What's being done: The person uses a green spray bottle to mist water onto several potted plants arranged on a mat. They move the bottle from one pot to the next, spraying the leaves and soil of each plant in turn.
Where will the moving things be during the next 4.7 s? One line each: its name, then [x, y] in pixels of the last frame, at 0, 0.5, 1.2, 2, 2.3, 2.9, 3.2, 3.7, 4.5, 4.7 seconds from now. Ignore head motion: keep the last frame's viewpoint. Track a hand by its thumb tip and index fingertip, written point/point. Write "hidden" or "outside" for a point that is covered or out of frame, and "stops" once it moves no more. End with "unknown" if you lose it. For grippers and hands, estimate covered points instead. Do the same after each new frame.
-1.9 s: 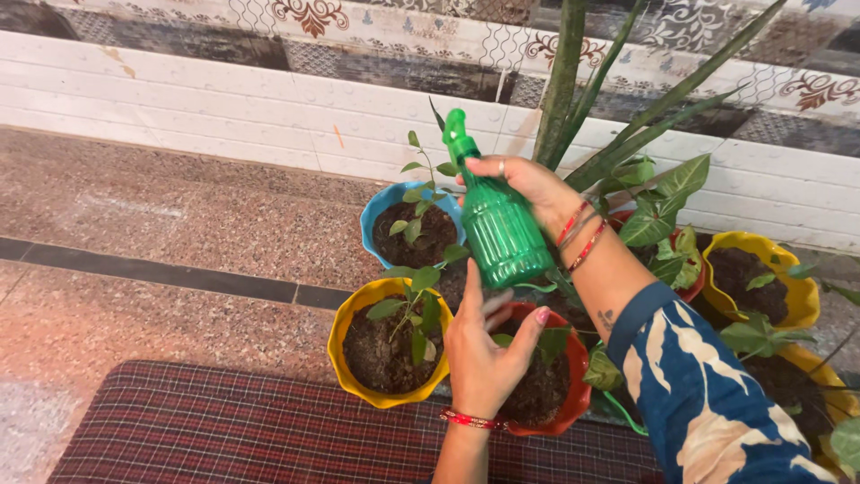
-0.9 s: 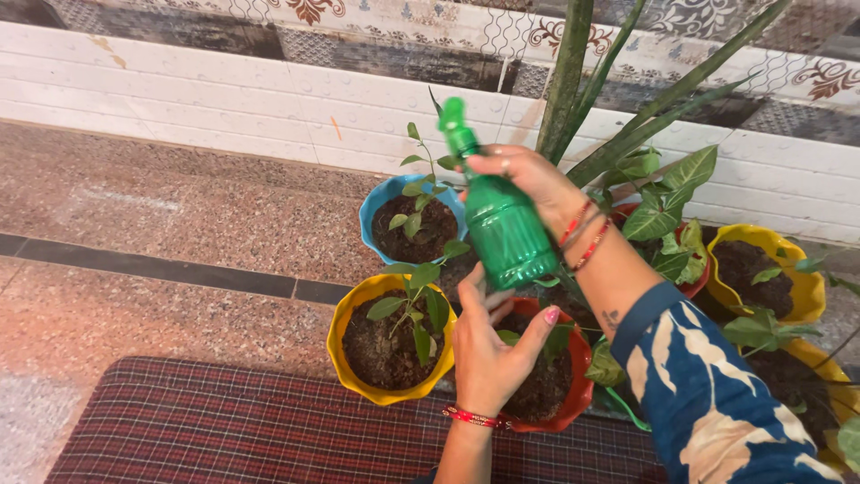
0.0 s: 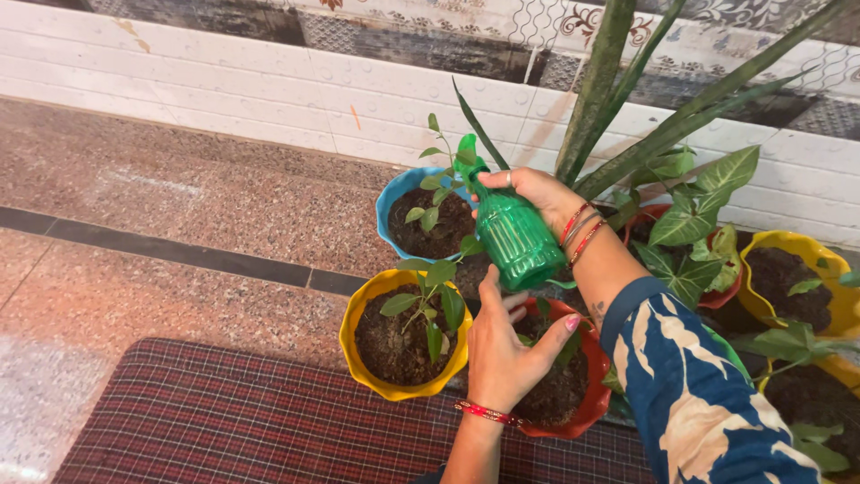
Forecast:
green spray bottle: [511, 227] [509, 243] [495, 248] [477, 254] [490, 245] [599, 325] [577, 351] [545, 382] [529, 397] [551, 407]
left hand: [576, 321]/[491, 265] [563, 321]/[499, 279] [534, 311]/[489, 304] [544, 327]/[498, 312] [549, 322]/[501, 298] [621, 470]/[597, 399] [561, 417]/[562, 384] [521, 447]/[537, 347] [496, 457]/[526, 356] [509, 431]/[544, 382]
right hand: [481, 179]/[477, 196] [480, 200]/[479, 215] [453, 205]/[459, 213] [433, 231]/[441, 234] [442, 217]/[440, 211] [561, 256]/[537, 270] [545, 276]/[513, 285] [511, 308]/[497, 323] [493, 323]/[475, 325] [522, 332]/[498, 347]

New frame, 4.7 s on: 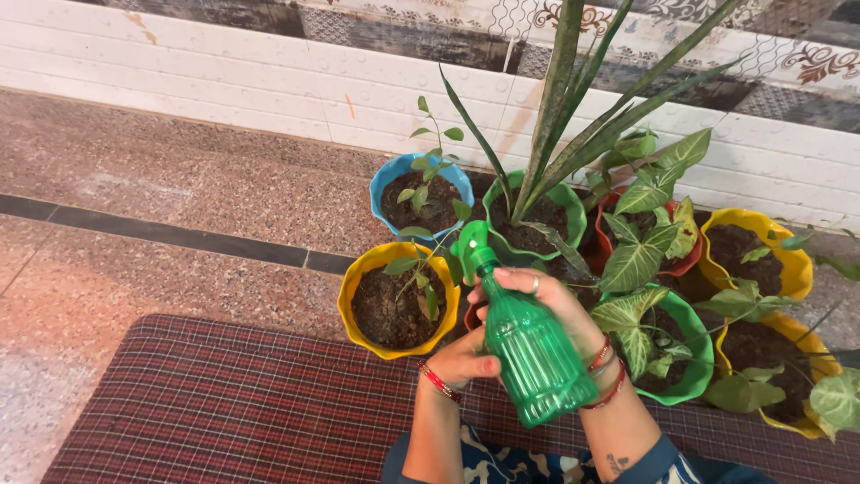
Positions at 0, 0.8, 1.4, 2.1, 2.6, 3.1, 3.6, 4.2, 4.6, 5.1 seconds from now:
green spray bottle: [527, 340] [519, 320] [502, 300] [530, 350] [512, 362] [529, 349] [489, 307] [573, 377] [605, 426] [605, 438]
left hand: [491, 362]/[523, 331] [488, 320]/[513, 323] [475, 304]/[502, 311] [515, 359]/[514, 378] [489, 416]/[511, 353] [505, 353]/[515, 370] [458, 290]/[468, 327] [527, 408]/[545, 377] [575, 440]/[567, 429] [572, 447]/[573, 411]
right hand: [500, 272]/[480, 289] [505, 258]/[485, 273] [481, 245]/[463, 263] [494, 292]/[480, 310] [466, 299]/[457, 310] [522, 277]/[483, 280] [483, 256]/[465, 270] [584, 325]/[564, 276] [597, 372]/[573, 351] [584, 382]/[562, 360]

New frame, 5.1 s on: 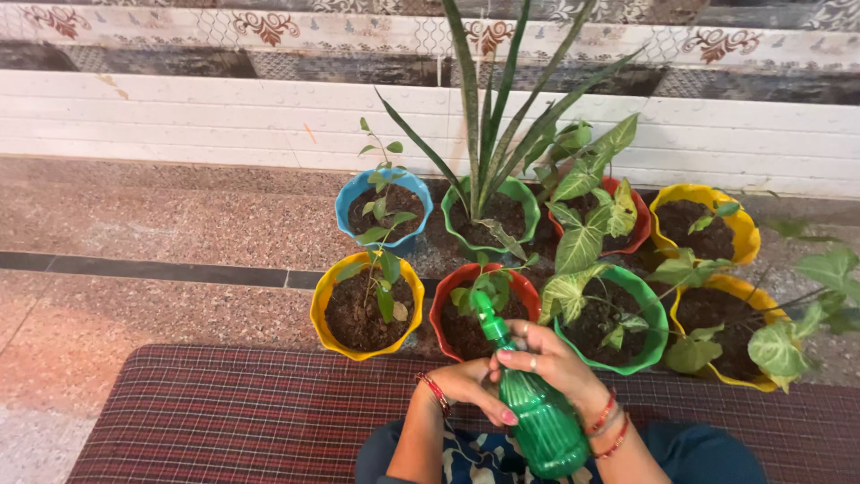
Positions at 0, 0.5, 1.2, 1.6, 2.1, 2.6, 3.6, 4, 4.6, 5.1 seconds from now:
green spray bottle: [533, 403] [554, 404] [557, 373] [543, 383] [536, 362] [535, 382] [528, 404] [556, 427] [628, 408] [664, 346]
left hand: [507, 416]/[513, 385] [531, 411]/[537, 393] [532, 374]/[538, 367] [525, 388]/[528, 377] [515, 369]/[515, 361] [517, 386]/[517, 387] [516, 423]/[507, 416] [539, 448]/[540, 422] [611, 417]/[580, 412] [641, 406]/[632, 347]
right hand: [503, 353]/[489, 337] [536, 351]/[526, 345] [565, 323]/[554, 310] [558, 332]/[543, 321] [539, 305]/[521, 299] [542, 326]/[524, 322] [497, 358]/[490, 345] [525, 384]/[527, 345] [619, 350]/[610, 340] [669, 292]/[651, 299]

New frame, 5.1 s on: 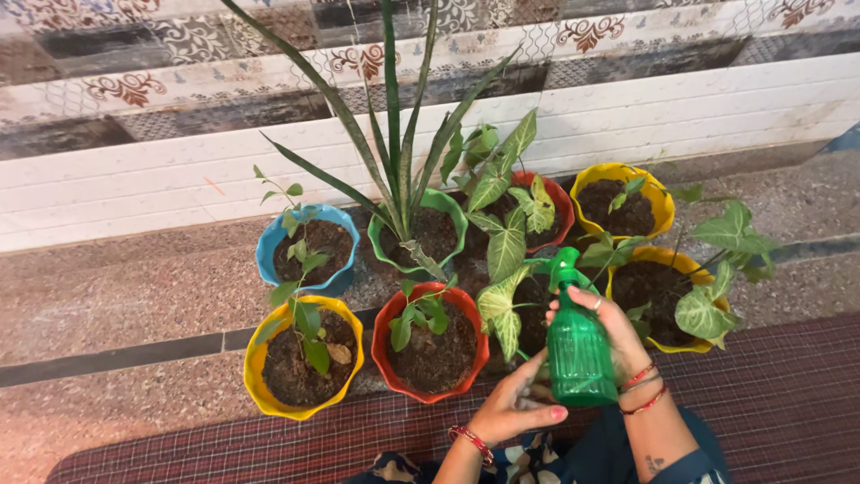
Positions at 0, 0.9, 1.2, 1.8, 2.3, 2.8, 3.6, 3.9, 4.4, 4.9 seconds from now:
green spray bottle: [578, 342] [603, 351] [622, 413] [586, 426] [597, 408] [600, 421] [616, 437] [699, 435] [749, 417] [756, 401]
left hand: [559, 412]/[549, 349] [559, 407]/[565, 368] [575, 434]/[583, 410] [569, 444]/[556, 423] [585, 430]/[579, 405] [605, 438]/[589, 424] [623, 450]/[600, 442] [681, 481]/[665, 416] outside/[702, 403] outside/[729, 388]
right hand: [573, 288]/[560, 297] [616, 303]/[607, 299] [648, 365]/[635, 353] [585, 372]/[576, 370] [601, 363]/[596, 350] [604, 373]/[598, 356] [622, 391]/[617, 372] [710, 386]/[701, 353] [767, 363]/[741, 348] [782, 349]/[746, 343]

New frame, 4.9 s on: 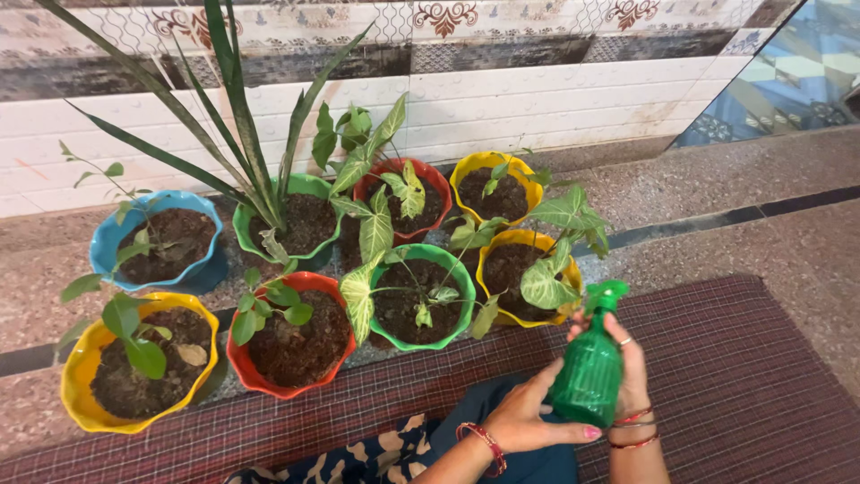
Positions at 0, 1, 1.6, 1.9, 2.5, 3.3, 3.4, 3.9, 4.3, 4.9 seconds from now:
green spray bottle: [590, 364] [632, 288] [629, 251] [605, 214] [579, 155] [588, 153] [582, 153] [565, 151] [526, 141] [518, 183]
left hand: [591, 437]/[562, 354] [635, 381]/[589, 296] [617, 369]/[577, 275] [616, 301]/[562, 220] [584, 238]/[518, 164] [591, 260]/[549, 182] [589, 263]/[548, 184] [557, 233]/[519, 171] [550, 239]/[498, 181] [498, 244]/[480, 202]
right hand: [609, 317]/[584, 314] [645, 234]/[613, 239] [630, 193]/[595, 203] [592, 159]/[565, 170] [569, 111]/[545, 128] [562, 118]/[544, 139] [559, 122]/[533, 143] [544, 116]/[531, 131] [500, 111]/[496, 127] [482, 156]/[487, 171]

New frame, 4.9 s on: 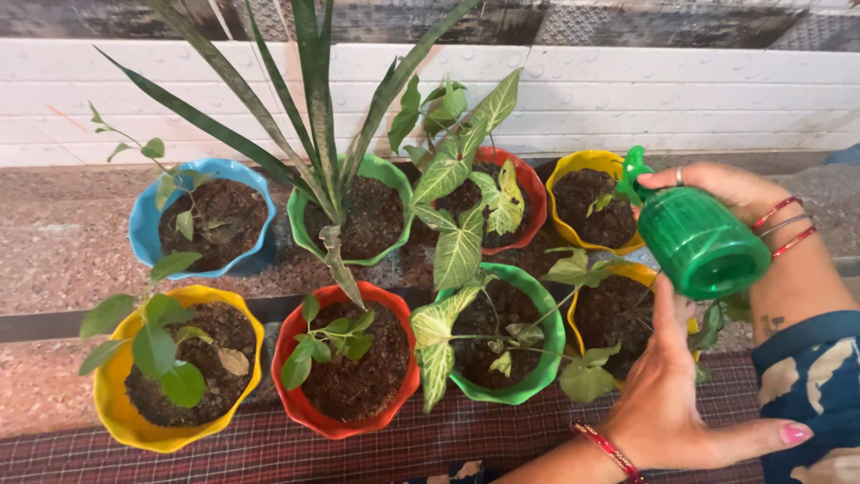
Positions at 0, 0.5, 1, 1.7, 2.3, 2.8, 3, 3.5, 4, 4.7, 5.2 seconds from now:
green spray bottle: [692, 233] [639, 234] [575, 258] [529, 245] [536, 264] [549, 200] [541, 186] [511, 137] [461, 145] [529, 226] [551, 423]
left hand: [783, 446]/[658, 276] [741, 437]/[604, 296] [690, 448]/[556, 316] [629, 449]/[488, 311] [605, 433]/[502, 316] [603, 363]/[498, 260] [599, 333]/[486, 238] [553, 281]/[447, 186] [502, 283]/[393, 200] [567, 436]/[471, 294] outside/[529, 431]
right hand: [643, 182]/[642, 202] [600, 177]/[599, 193] [539, 200]/[540, 216] [490, 180]/[490, 195] [501, 212]/[494, 226] [533, 139]/[514, 155] [521, 124]/[510, 139] [480, 76]/[471, 99] [424, 86]/[422, 111] [489, 159]/[484, 178] [529, 354]/[517, 316]

